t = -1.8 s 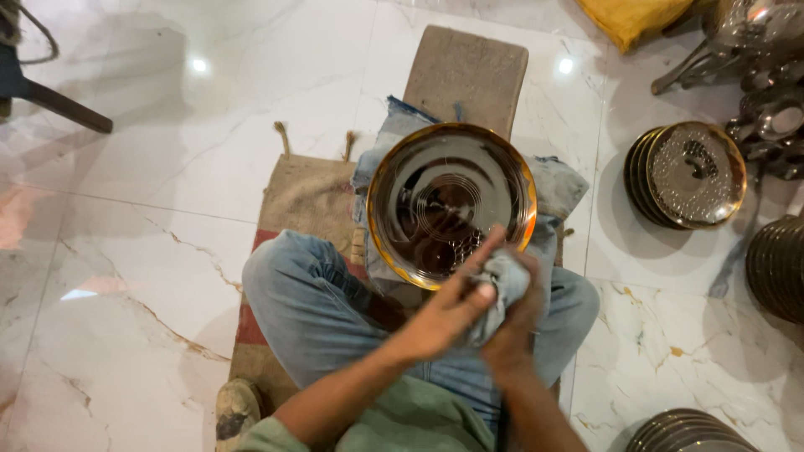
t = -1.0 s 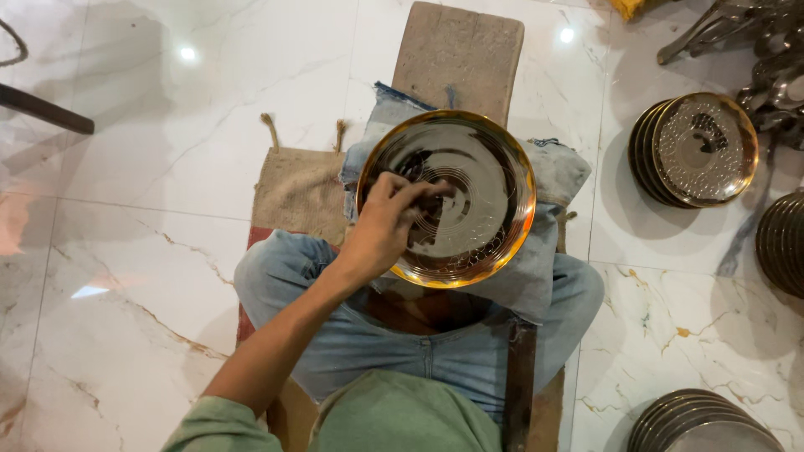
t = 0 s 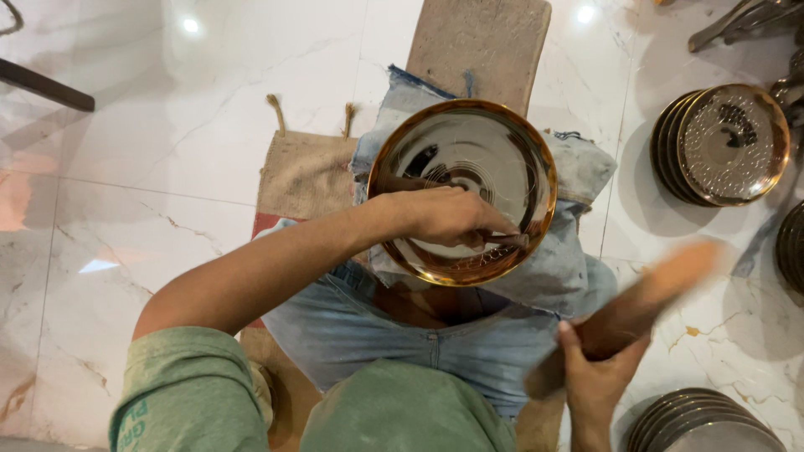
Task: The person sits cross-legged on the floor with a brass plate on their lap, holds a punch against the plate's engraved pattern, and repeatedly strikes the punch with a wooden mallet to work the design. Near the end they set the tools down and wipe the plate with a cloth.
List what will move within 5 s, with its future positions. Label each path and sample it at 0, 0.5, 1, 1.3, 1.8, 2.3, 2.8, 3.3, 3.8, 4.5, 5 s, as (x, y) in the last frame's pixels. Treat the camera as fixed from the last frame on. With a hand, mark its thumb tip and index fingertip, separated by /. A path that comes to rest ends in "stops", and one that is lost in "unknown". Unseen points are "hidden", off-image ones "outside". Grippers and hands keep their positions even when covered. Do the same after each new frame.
wooden mallet stick: (624, 319) (580, 259) (572, 210) (576, 214) (569, 201) (614, 229) (565, 292) (574, 284) (596, 264) (606, 220) (560, 203)
small metal punch: (502, 239) (485, 213) (422, 214) (418, 218) (418, 218) (462, 205) (495, 234) (486, 224) (475, 221) (423, 220) (418, 216)
left hand: (478, 249)/(517, 232) (475, 235)/(500, 208) (439, 223)/(430, 216) (441, 220)/(427, 212) (439, 219)/(424, 215) (466, 224)/(471, 199) (477, 246)/(513, 228) (475, 243)/(504, 212) (468, 241)/(492, 211) (435, 227)/(422, 218) (438, 227)/(425, 216)
right hand: (565, 324)/(626, 308) (586, 291)/(591, 232) (575, 224)/(503, 157) (564, 214)/(484, 169) (549, 209)/(456, 163) (615, 263)/(587, 195) (555, 323)/(585, 275) (557, 318)/(599, 271) (564, 283)/(619, 229) (562, 222)/(480, 166) (555, 208)/(484, 155)

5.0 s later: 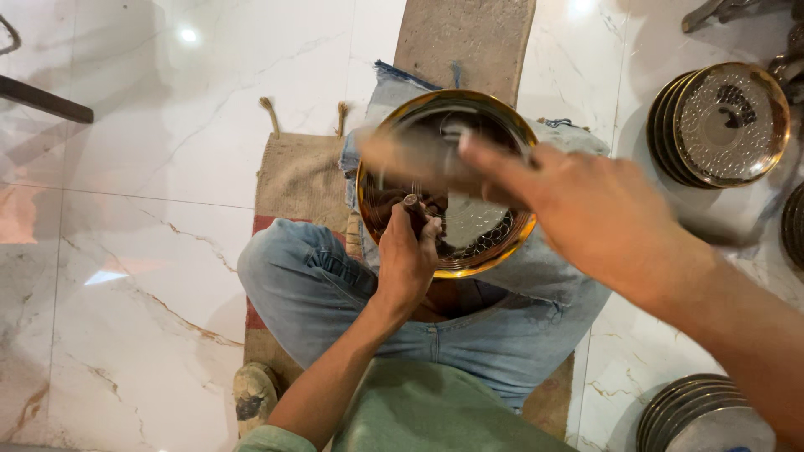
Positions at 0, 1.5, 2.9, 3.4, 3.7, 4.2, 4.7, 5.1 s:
wooden mallet stick: (553, 191) (568, 318) (564, 191) (595, 190) (594, 188) (611, 236) (573, 295) (575, 298)
small metal punch: (415, 211) (484, 215) (405, 221) (415, 216) (415, 224) (455, 206) (498, 241) (419, 152)
left hand: (435, 221)/(421, 211) (471, 234)/(500, 212) (423, 225)/(406, 221) (436, 218)/(419, 213) (436, 219)/(422, 215) (466, 225)/(468, 201) (477, 258)/(502, 239) (441, 173)/(444, 145)
right hand: (548, 196)/(474, 146) (538, 334)/(596, 297) (537, 203)/(438, 164) (562, 188)/(481, 142) (546, 200)/(459, 156) (616, 253)/(565, 191) (550, 323)/(572, 301) (528, 309)/(595, 283)

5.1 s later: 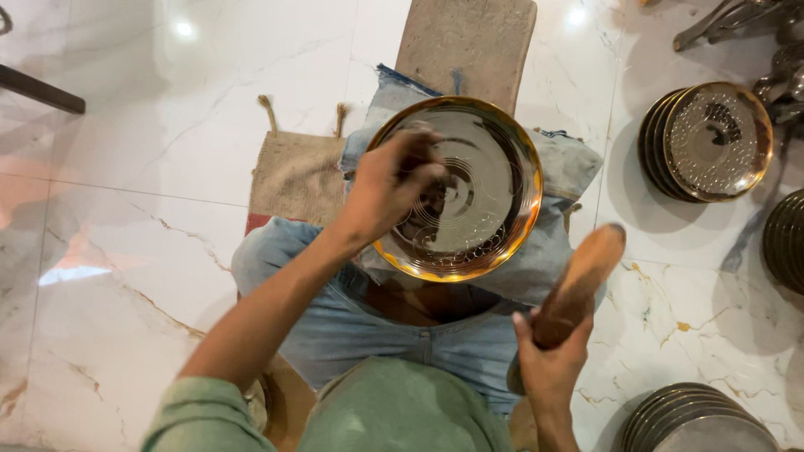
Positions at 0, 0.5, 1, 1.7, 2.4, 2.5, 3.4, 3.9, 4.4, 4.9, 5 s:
wooden mallet stick: (565, 305) (584, 246) (597, 271) (599, 214) (555, 303) (561, 302) (598, 193) (579, 212) (557, 297) (615, 296) (552, 274)
small metal punch: (417, 156) (404, 177) (494, 204) (470, 197) (501, 210) (498, 210) (441, 194) (454, 199) (492, 235) (496, 223) (495, 224)
left hand: (439, 178)/(442, 150) (431, 193)/(422, 164) (476, 225)/(506, 196) (472, 218)/(482, 189) (477, 230)/(513, 211) (477, 227)/(513, 205) (449, 206)/(440, 183) (459, 212)/(464, 191) (469, 243)/(499, 231) (476, 238)/(509, 215) (476, 237)/(513, 216)
right hand: (519, 316)/(586, 291) (537, 265)/(611, 237) (560, 295)/(623, 249) (580, 231)/(616, 157) (524, 316)/(581, 283) (526, 310)/(587, 279) (580, 200)/(530, 141) (570, 233)/(576, 163) (529, 311)/(576, 281) (562, 294)/(634, 275) (538, 300)/(572, 257)

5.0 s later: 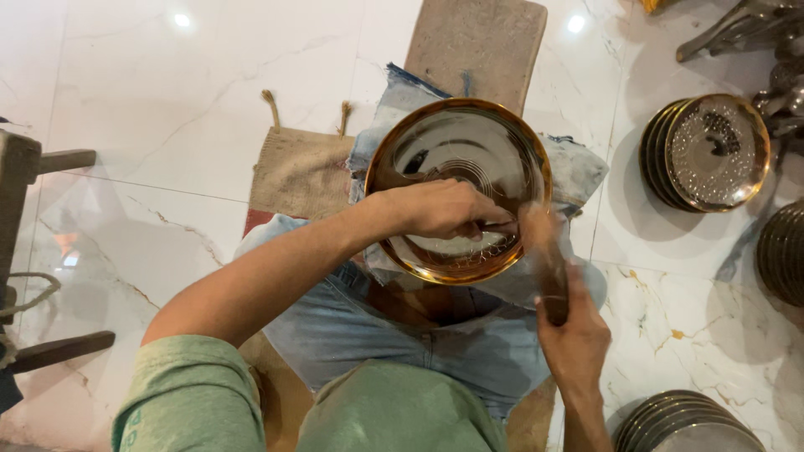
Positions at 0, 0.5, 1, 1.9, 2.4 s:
wooden mallet stick: (551, 279) (580, 222) (550, 211) (569, 276) (577, 212)
small metal punch: (498, 227) (454, 199) (437, 198) (474, 206) (459, 204)
left hand: (478, 239)/(515, 220) (458, 217)/(462, 188) (446, 214)/(440, 191) (465, 227)/(486, 195) (459, 221)/(471, 190)
right hand: (536, 304)/(572, 262) (574, 240)/(568, 195) (540, 227)/(517, 143) (548, 299)/(595, 261) (563, 232)/(591, 167)

